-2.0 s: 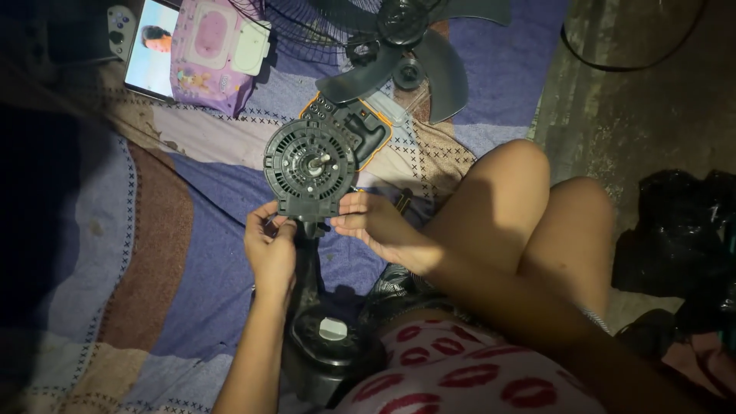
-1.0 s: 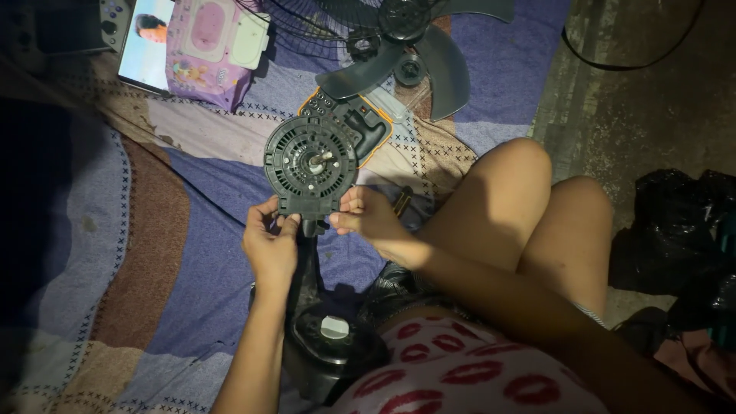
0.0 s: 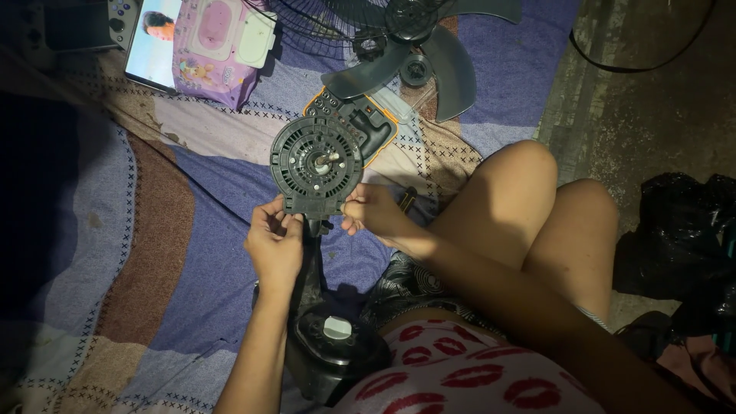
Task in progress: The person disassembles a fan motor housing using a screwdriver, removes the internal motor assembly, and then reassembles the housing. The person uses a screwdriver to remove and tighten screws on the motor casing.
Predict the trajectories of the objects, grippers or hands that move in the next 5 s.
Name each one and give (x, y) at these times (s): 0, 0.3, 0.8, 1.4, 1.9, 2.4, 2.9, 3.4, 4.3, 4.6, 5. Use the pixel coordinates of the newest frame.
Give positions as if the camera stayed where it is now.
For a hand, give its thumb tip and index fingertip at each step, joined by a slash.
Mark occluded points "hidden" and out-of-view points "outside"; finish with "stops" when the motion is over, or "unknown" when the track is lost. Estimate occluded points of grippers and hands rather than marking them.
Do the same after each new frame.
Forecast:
left hand: (296, 215)/(283, 200) (299, 213)/(285, 200) (286, 202)/(285, 198) (294, 200)/(289, 200) (291, 199)/(279, 197) (291, 203)/(279, 199) (286, 196)/(281, 199) (334, 210)/(258, 140) (296, 182)/(257, 141) (312, 175)/(267, 138) (318, 178)/(266, 142)
right hand: (344, 207)/(344, 207) (344, 207)/(344, 207) (349, 204)/(347, 203) (345, 202)/(344, 200) (343, 203)/(344, 203) (343, 210)/(342, 206) (363, 186)/(355, 188) (357, 174)/(349, 185) (357, 160)/(349, 156) (331, 169)/(354, 157) (334, 172)/(357, 157)

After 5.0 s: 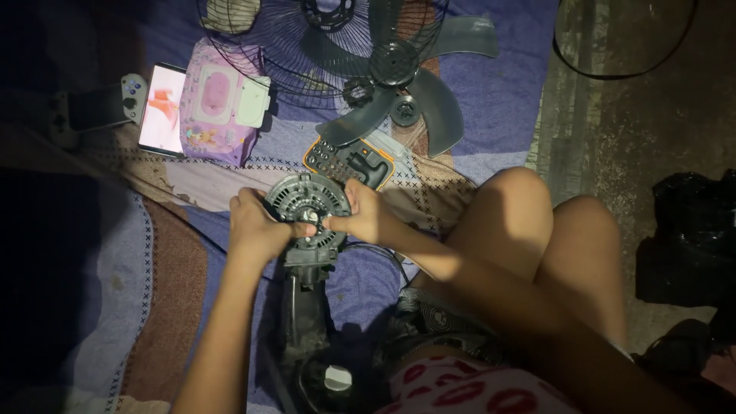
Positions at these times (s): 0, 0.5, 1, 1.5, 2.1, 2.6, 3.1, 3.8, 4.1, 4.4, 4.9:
black fan body with motor housing: (308, 252) (313, 253) (320, 251) stops
orange and black T-handle screwdriver: (380, 246) (380, 246) (380, 246) (380, 246) (380, 246) (380, 246) (383, 232) (364, 264) (365, 261) (358, 268) (350, 261)
left hand: (313, 232)/(261, 203) (284, 184)/(281, 198) (269, 163)/(300, 168) (262, 176)/(294, 173) (266, 172)/(310, 180) (268, 172)/(314, 185) (311, 191)/(315, 176) (317, 204)/(319, 175) (318, 205)/(320, 175) (317, 205)/(320, 175) (316, 206)/(309, 169)
right hand: (328, 224)/(348, 207) (334, 220)/(320, 170) (290, 171)/(284, 171) (275, 195)/(278, 194) (307, 186)/(320, 180) (323, 196)/(345, 173) (408, 254)/(391, 233) (383, 285)/(387, 269) (382, 283)/(385, 271) (387, 303)/(373, 279) (372, 299)/(367, 277)

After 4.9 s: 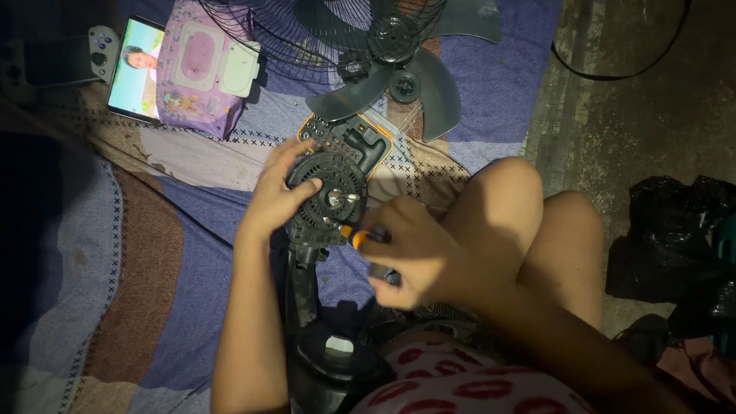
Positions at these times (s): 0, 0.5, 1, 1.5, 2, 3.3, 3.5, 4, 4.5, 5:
black fan body with motor housing: (319, 233) (309, 232) (313, 227) (303, 228) (302, 218) (317, 216) stops
orange and black T-handle screwdriver: (360, 239) (358, 245) (351, 246) (359, 237) (356, 220) (424, 211) (413, 227) (402, 222) (398, 223) (383, 214)
left hand: (316, 182)/(310, 141) (358, 268)/(352, 227) (345, 259)/(346, 226) (348, 250)/(346, 228) (335, 219)/(339, 215) (322, 228)/(321, 217) (327, 225)/(321, 216) (327, 226)/(315, 215) (325, 214)/(313, 200) (326, 217)/(319, 216)
right hand: (378, 280)/(374, 257) (371, 272)/(347, 254) (382, 294)/(362, 272) (383, 270)/(382, 229) (356, 258)/(381, 176) (449, 232)/(425, 223) (441, 259)/(417, 238) (423, 242)/(409, 214) (413, 242)/(403, 218) (398, 256)/(386, 245)

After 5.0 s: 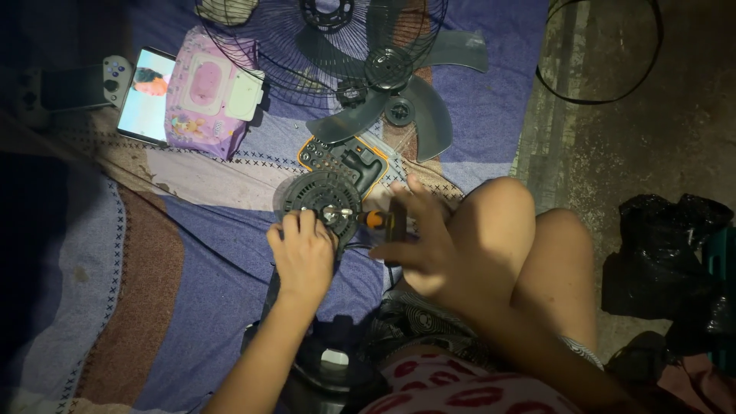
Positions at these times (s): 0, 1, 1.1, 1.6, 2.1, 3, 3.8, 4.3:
black fan body with motor housing: (316, 230) (314, 226) (315, 227) (309, 243) (305, 233) (313, 238) stops
orange and black T-handle screwdriver: (377, 220) (385, 234) (394, 236) (385, 191) (405, 177) stops
left hand: (323, 228)/(316, 226) (328, 229)/(317, 220) (328, 231)/(317, 224) (352, 285)/(366, 271) (340, 254)/(346, 244) (303, 209)/(304, 204) (302, 213)/(304, 208) (302, 218)/(304, 213)
right hand: (393, 262)/(381, 251) (398, 257)/(383, 249) (405, 255)/(395, 247) (388, 168)/(388, 175) (344, 219)/(348, 213) (344, 215)/(347, 205) (341, 217)/(348, 211) (342, 218)/(348, 214)

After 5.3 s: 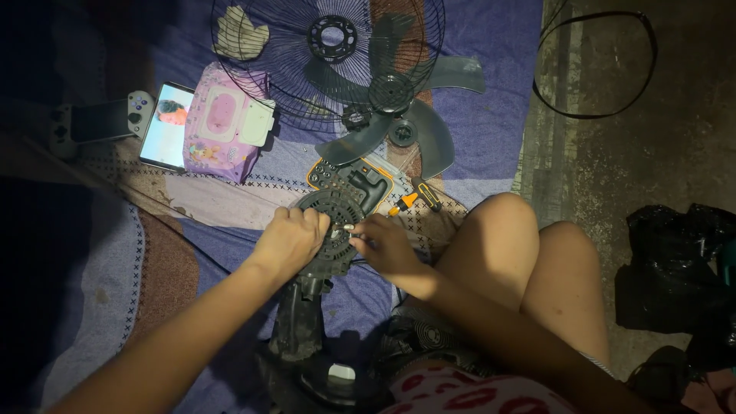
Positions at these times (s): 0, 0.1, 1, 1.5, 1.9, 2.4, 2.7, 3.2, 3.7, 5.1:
black fan body with motor housing: (322, 262) (323, 262) (325, 260) (326, 258) (326, 260) (327, 260) (326, 260) (323, 264) (323, 264) (272, 291)
left hand: (312, 231)/(312, 226) (313, 229)/(312, 224) (311, 233)/(312, 228) (308, 234)/(312, 230) (303, 244)/(314, 230) (314, 240)/(315, 221) (310, 234)/(311, 229) (317, 174)/(316, 170) (403, 255)/(412, 242) (244, 255)/(228, 239)
right hand: (351, 243)/(353, 233) (350, 244)/(352, 233) (391, 215)/(390, 209) (392, 216)/(389, 214) (391, 221)/(385, 216) (392, 225)/(387, 222) (392, 225)/(386, 222) (401, 213)/(391, 218) (413, 221)/(399, 221) (311, 258)/(330, 253)

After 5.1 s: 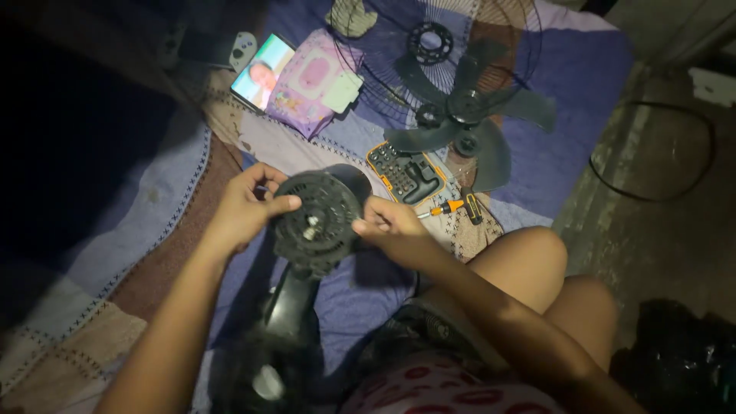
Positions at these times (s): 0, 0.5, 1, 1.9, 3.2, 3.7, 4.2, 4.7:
black fan body with motor housing: (311, 247) (359, 252) (303, 231) (274, 279) (316, 203) (318, 196) (337, 201) (329, 214)
left hand: (298, 206)/(286, 187) (333, 266)/(315, 237) (277, 308)/(228, 193) (252, 352)/(196, 251) (303, 248)/(224, 176) (312, 231)/(227, 186) (324, 247)/(278, 209) (316, 260)/(308, 245)
right hand: (357, 228)/(373, 230) (419, 166)/(373, 170) (342, 244)/(354, 165) (319, 342)/(324, 205) (358, 159)/(344, 122) (347, 206)/(347, 156) (374, 198)/(364, 163) (361, 183)/(350, 154)

